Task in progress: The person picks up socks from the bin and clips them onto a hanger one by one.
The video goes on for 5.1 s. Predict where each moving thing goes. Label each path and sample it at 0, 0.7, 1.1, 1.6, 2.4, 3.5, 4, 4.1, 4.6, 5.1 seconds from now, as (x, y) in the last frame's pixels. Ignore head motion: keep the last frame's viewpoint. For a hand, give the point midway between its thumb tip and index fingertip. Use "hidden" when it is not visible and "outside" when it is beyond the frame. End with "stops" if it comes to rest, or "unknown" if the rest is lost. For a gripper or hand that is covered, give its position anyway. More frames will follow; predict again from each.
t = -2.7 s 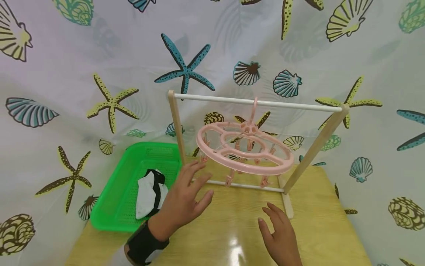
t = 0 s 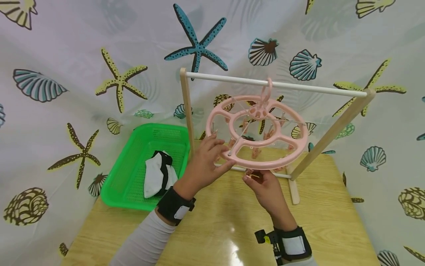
white sock: (153, 177) (153, 177) (153, 177) (154, 177) (154, 177) (201, 177) (240, 202) (240, 202) (239, 200) (240, 204)
left hand: (232, 156) (216, 150) (174, 162) (153, 165) (155, 165) (198, 177) (239, 197) (240, 197) (244, 192) (245, 191)

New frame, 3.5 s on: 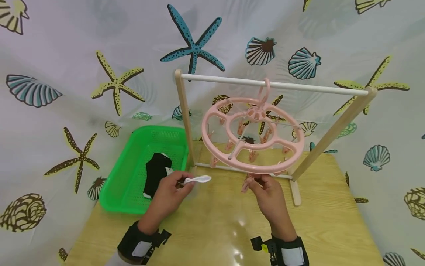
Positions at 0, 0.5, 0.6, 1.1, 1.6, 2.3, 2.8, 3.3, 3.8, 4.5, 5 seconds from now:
white sock: (199, 180) (238, 206) (239, 205) (238, 203) (238, 208) (238, 210) (238, 211) (238, 212) (230, 202) (218, 188) (218, 188)
left hand: (196, 180) (238, 200) (239, 199) (243, 195) (244, 194) (243, 190) (238, 185) (247, 176) (251, 170) (240, 167) (237, 166)
right hand: (247, 176) (248, 176) (247, 177) (247, 177) (249, 178) (246, 182) (248, 177) (242, 178) (237, 177) (233, 172) (244, 181)

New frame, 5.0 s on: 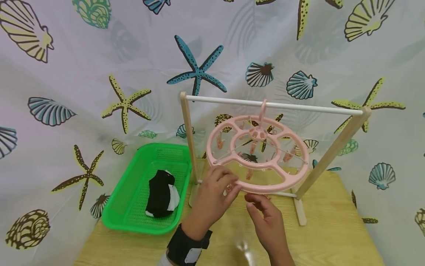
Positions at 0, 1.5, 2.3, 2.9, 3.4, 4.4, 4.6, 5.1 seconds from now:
black sock: (159, 193) (159, 193) (159, 193) (159, 193) (159, 193) (164, 194) (163, 193) (168, 189)
left hand: (240, 181) (228, 179) (228, 179) (215, 175) (172, 178) (164, 180) (161, 176) (169, 170)

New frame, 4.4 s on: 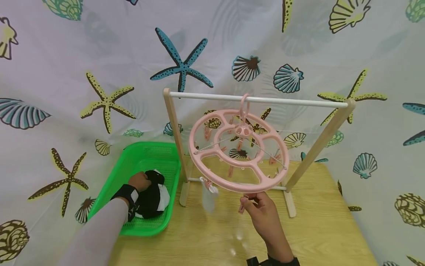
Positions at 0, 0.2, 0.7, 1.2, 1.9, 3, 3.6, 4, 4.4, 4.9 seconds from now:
black sock: (150, 195) (150, 194) (153, 191) (170, 185) (226, 232) (220, 231) (214, 233) (217, 235) (220, 239) (224, 224)
left hand: (152, 180) (150, 176) (157, 170) (176, 180) (229, 218) (233, 208) (228, 202) (226, 196) (229, 185) (229, 185)

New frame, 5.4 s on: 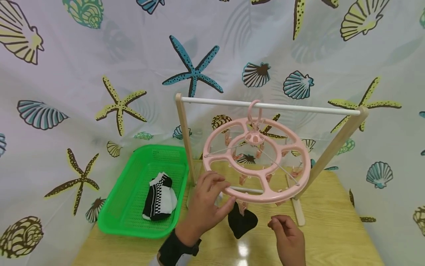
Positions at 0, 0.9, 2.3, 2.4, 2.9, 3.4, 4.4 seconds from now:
left hand: (233, 189) (229, 185) (223, 184) (223, 184) (222, 182) (209, 174) unknown
right hand: (271, 213) (276, 190) (265, 201) (263, 202) (260, 206) (261, 207) (264, 209)

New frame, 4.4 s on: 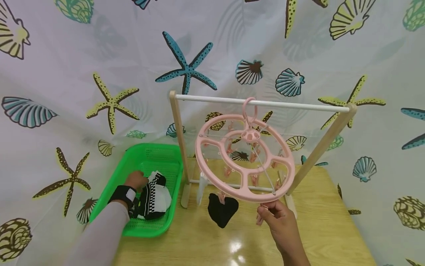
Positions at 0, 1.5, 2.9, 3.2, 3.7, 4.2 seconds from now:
black and white checkered sock: (151, 196) (155, 189) (184, 204) (233, 227) (250, 228) (254, 227)

